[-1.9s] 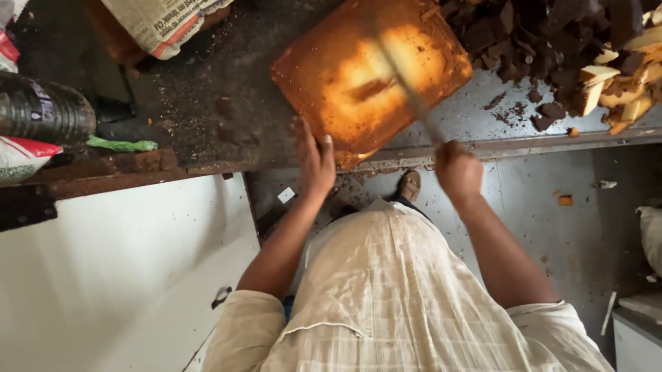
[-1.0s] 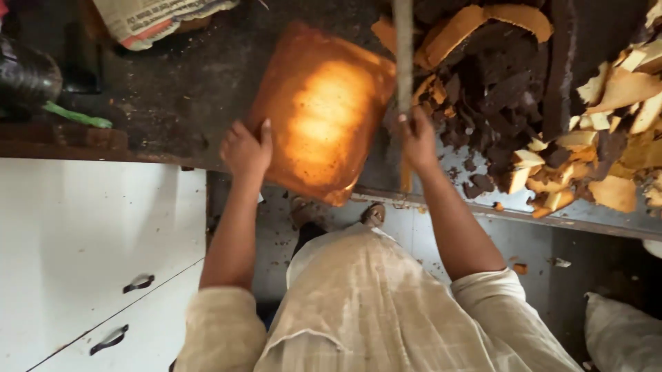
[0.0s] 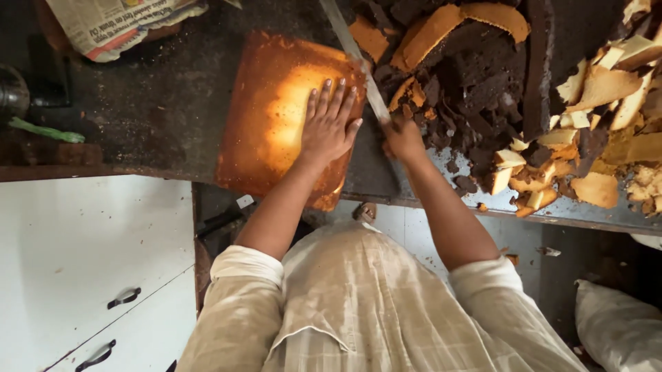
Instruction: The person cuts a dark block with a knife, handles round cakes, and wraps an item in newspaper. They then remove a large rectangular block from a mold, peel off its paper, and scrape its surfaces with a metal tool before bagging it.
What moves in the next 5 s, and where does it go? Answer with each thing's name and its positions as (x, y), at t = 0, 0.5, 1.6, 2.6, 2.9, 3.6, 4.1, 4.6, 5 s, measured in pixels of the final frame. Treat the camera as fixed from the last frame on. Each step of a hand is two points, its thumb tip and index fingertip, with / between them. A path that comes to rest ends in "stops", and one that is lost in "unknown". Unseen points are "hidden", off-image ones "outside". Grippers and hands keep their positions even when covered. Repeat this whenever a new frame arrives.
large rectangular golden cake: (292, 119) (295, 120) (296, 118) (298, 108) (296, 107) (297, 99) (297, 106) (298, 99) (291, 100)
long metal knife: (366, 81) (392, 117) (369, 156) (363, 123) (366, 156) (380, 145) (375, 181) (372, 182) (354, 188)
left hand: (360, 120)/(352, 88) (356, 128)/(344, 94) (352, 154)/(342, 124) (348, 193)/(343, 139) (348, 196)/(345, 138) (366, 174)/(346, 126) (362, 163)/(352, 130) (350, 170)/(342, 138) (344, 174)/(338, 140)
right hand: (383, 121)/(388, 127) (400, 160)/(400, 171) (387, 194)/(391, 204) (386, 166)/(392, 176) (385, 191)/(390, 202) (400, 190)/(404, 200) (394, 216)/(399, 229) (387, 219)/(391, 231) (366, 221)/(371, 234)

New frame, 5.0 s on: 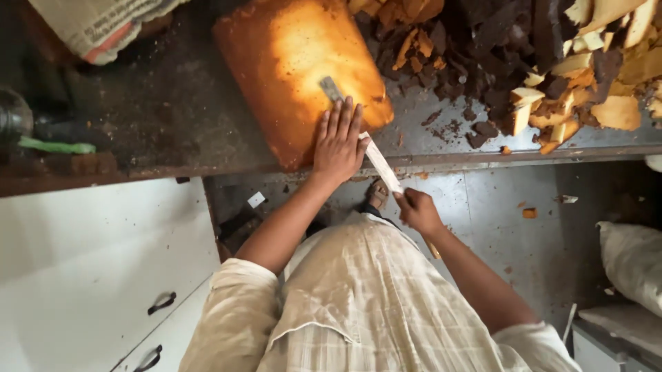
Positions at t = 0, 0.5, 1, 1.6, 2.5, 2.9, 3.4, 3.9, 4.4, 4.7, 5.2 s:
large rectangular golden cake: (303, 72) (303, 73) (301, 74) (299, 76) (300, 80) (296, 79) (307, 74) (303, 96) (300, 86) (298, 94) (294, 93)
long metal knife: (375, 157) (363, 152) (366, 144) (325, 159) (325, 173) (328, 191) (399, 91) (349, 89) (373, 84) (380, 136) (374, 158)
left hand: (368, 139)/(356, 106) (343, 141)/(328, 109) (331, 142)/(311, 110) (320, 149)/(302, 117) (307, 158)/(287, 127) (306, 157)/(287, 124) (265, 59)/(232, 27) (245, 69)/(220, 75) (311, 140)/(275, 118) (356, 120)/(344, 86) (350, 121)/(334, 87)
right hand: (394, 188)/(400, 201) (377, 186)/(383, 198) (378, 188)/(380, 200) (348, 190)/(356, 197) (345, 209)/(354, 211) (357, 220)/(358, 225) (404, 152)/(409, 156) (370, 140)/(374, 133) (391, 128)/(395, 142) (398, 168)/(401, 182) (394, 185)/(398, 198)

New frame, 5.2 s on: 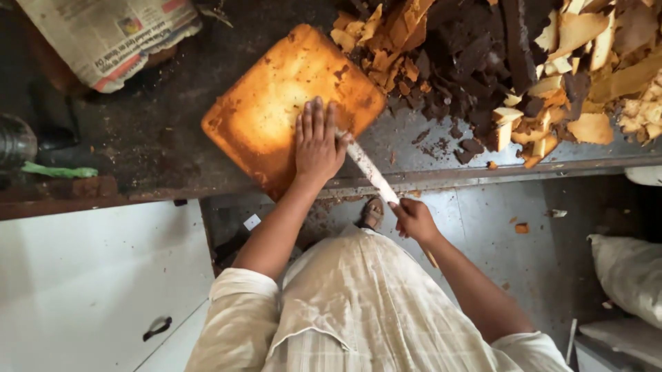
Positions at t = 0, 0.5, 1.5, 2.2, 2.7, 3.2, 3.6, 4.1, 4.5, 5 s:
large rectangular golden cake: (293, 112) (295, 108) (297, 109) (297, 110) (299, 105) (300, 106) stops
long metal knife: (370, 172) (357, 147) (331, 150) (317, 156) (323, 152) (308, 178) (326, 178) (313, 197) (326, 181) (300, 184)
left hand: (346, 136)/(331, 105) (341, 143)/(321, 113) (333, 151)/(312, 121) (321, 160)/(299, 132) (306, 166)/(279, 140) (302, 170)/(277, 144) (300, 178)/(272, 152) (296, 179)/(267, 154) stops
right hand: (390, 196)/(395, 210) (374, 182)/(380, 194) (356, 188)/(362, 198) (344, 189)/(354, 199) (353, 191)/(360, 202) (336, 208)/(343, 213) (351, 211)/(359, 221) (345, 222)/(352, 228) (349, 216)/(357, 225) (326, 213)/(338, 220)

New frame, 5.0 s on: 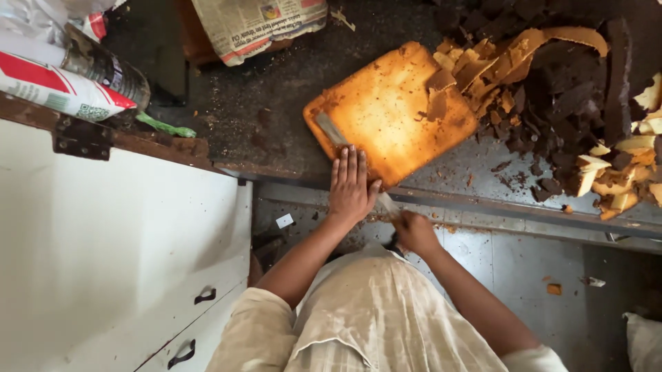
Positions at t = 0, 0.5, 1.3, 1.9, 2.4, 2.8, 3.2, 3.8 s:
large rectangular golden cake: (390, 116) (391, 115) (385, 121) (392, 123) (397, 134) stops
long metal knife: (372, 186) (351, 180) (427, 147) (406, 118) (411, 110) (426, 119) (437, 121) (458, 127)
folded newspaper sheet: (259, 21) (259, 21) (259, 21) (259, 21) outside outside stops
left hand: (379, 183)/(360, 152) (377, 180)/(360, 151) (355, 166)/(327, 153) (352, 77)/(327, 47) outside outside outside outside
right hand: (393, 219)/(402, 229) (383, 218)/(389, 223) (444, 188)/(450, 196) (429, 156)/(434, 162) (411, 155)/(410, 165) (417, 167)/(414, 172) unknown

